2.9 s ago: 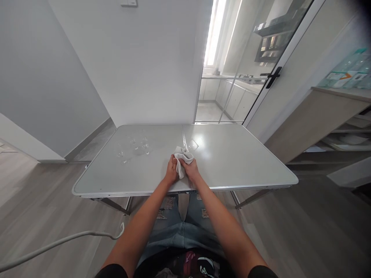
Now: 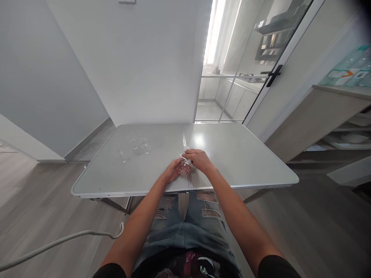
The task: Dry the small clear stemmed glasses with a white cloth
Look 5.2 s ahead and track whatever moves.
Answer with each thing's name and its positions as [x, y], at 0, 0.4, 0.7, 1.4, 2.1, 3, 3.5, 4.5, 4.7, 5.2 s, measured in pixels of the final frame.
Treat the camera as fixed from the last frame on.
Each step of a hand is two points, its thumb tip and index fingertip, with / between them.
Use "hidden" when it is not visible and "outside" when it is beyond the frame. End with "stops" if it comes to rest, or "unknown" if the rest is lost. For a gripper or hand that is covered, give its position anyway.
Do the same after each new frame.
white cloth: [186, 158] [190, 151] [181, 156] [200, 155] [181, 164] stops
small clear stemmed glass: [184, 164] [182, 160] [176, 151] [173, 155] [167, 155] [165, 153] [166, 153] [167, 155] [165, 154] [166, 152]
left hand: [182, 158]/[187, 164] [176, 154]/[184, 157] [178, 157]/[178, 152] [175, 156]/[172, 149] [178, 156]/[177, 155] stops
right hand: [190, 158]/[183, 158] [190, 154]/[189, 154] [182, 159]/[181, 162] [195, 153]/[194, 154] [185, 159]/[184, 157] [180, 165]/[177, 164] [181, 163]/[179, 159] [182, 165]/[180, 162] [180, 167]/[179, 168] [181, 165]/[180, 163]

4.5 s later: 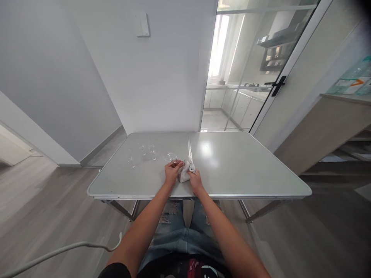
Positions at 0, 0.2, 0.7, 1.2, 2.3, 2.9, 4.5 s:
white cloth: [185, 171] [183, 172] [186, 171] [188, 178] [205, 164] [230, 153] [218, 166]
small clear stemmed glass: [173, 161] [171, 160] [172, 158] [176, 158] [209, 158] [230, 150] [229, 148]
left hand: [183, 163]/[180, 162] [181, 162]/[179, 161] [182, 163]/[180, 162] [181, 162]/[182, 161] [188, 165]/[188, 158] [185, 163]/[187, 160] [174, 161]/[177, 161]
right hand: [187, 171]/[185, 169] [185, 173]/[184, 174] [186, 171]/[185, 169] [187, 168]/[187, 177] [202, 160]/[201, 160] [229, 148]/[230, 149] [226, 156]/[223, 160]

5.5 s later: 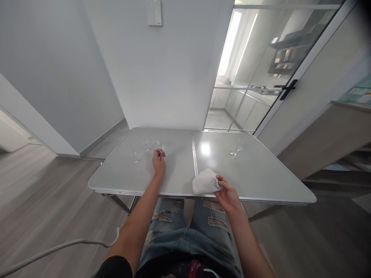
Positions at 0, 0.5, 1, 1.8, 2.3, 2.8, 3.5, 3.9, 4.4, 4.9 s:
white cloth: [206, 182] [214, 171] [200, 152] [202, 170] [202, 173] [201, 164] [202, 167] [199, 167] [201, 169] [202, 169]
small clear stemmed glass: [160, 149] [185, 157] [191, 160] [198, 175] [197, 176] [198, 167] [198, 168] [195, 170] [198, 171] [199, 171]
left hand: [163, 153]/[163, 152] [181, 164]/[182, 161] [187, 167]/[187, 164] [192, 179]/[193, 176] [191, 177]/[186, 182] [192, 169]/[193, 169] [192, 169]/[191, 174] [190, 170]/[191, 169] [191, 170]/[191, 177] [192, 173]/[193, 171]
right hand: [217, 181]/[217, 178] [221, 162]/[227, 160] [203, 159]/[203, 163] [204, 180]/[195, 167] [204, 183]/[192, 180] [201, 169]/[201, 156] [204, 174]/[200, 161] [200, 166]/[202, 156] [202, 177]/[197, 163] [202, 167]/[203, 159]

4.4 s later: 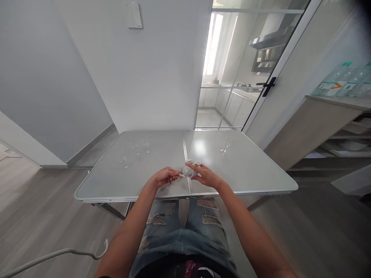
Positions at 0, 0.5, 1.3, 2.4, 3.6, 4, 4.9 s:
white cloth: [190, 169] [192, 169] [192, 165] [193, 167] [193, 162] [190, 165] [189, 162]
left hand: [181, 171]/[181, 178] [183, 173]/[184, 171] [183, 170]/[183, 172] [183, 171]/[184, 169] [180, 168]/[180, 167] [177, 166]/[174, 166] [179, 169]/[181, 169]
right hand: [192, 177]/[186, 164] [191, 167]/[192, 159] [193, 167]/[193, 157] [193, 165]/[194, 156] [194, 166]/[196, 153] [189, 172]/[190, 156] [188, 168]/[188, 155]

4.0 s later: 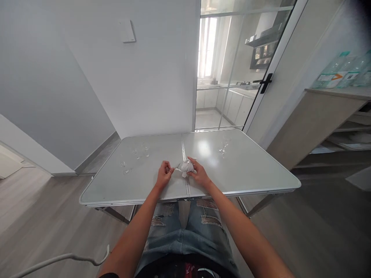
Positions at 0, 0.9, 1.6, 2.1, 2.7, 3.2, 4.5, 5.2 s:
white cloth: [187, 167] [186, 164] [199, 163] [189, 170] [189, 163] [182, 171] [187, 167] [186, 167]
small clear stemmed glass: [183, 168] [183, 167] [187, 166] [180, 161] [174, 160] [182, 166] [187, 164] [186, 164]
left hand: [174, 169]/[172, 168] [177, 171]/[179, 171] [177, 171]/[177, 174] [174, 169]/[175, 173] [170, 167]/[172, 171] [177, 173]/[175, 179] [180, 173]/[182, 174] [181, 173]/[177, 180]
right hand: [187, 174]/[188, 158] [185, 170]/[185, 157] [206, 160]/[203, 157] [189, 164]/[184, 159] [187, 165]/[188, 157] [180, 174]/[180, 165] [187, 164]/[187, 160] [186, 166]/[184, 162]

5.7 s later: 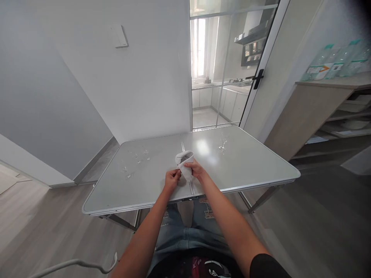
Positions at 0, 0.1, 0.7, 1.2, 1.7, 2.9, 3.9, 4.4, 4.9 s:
right hand: [184, 165]/[182, 160] [185, 166]/[182, 160] [183, 167]/[182, 160] [187, 157]/[183, 157] [188, 157]/[183, 159] [183, 162]/[181, 157] [192, 155]/[187, 155] [181, 160]/[179, 160] [182, 161]/[180, 158]

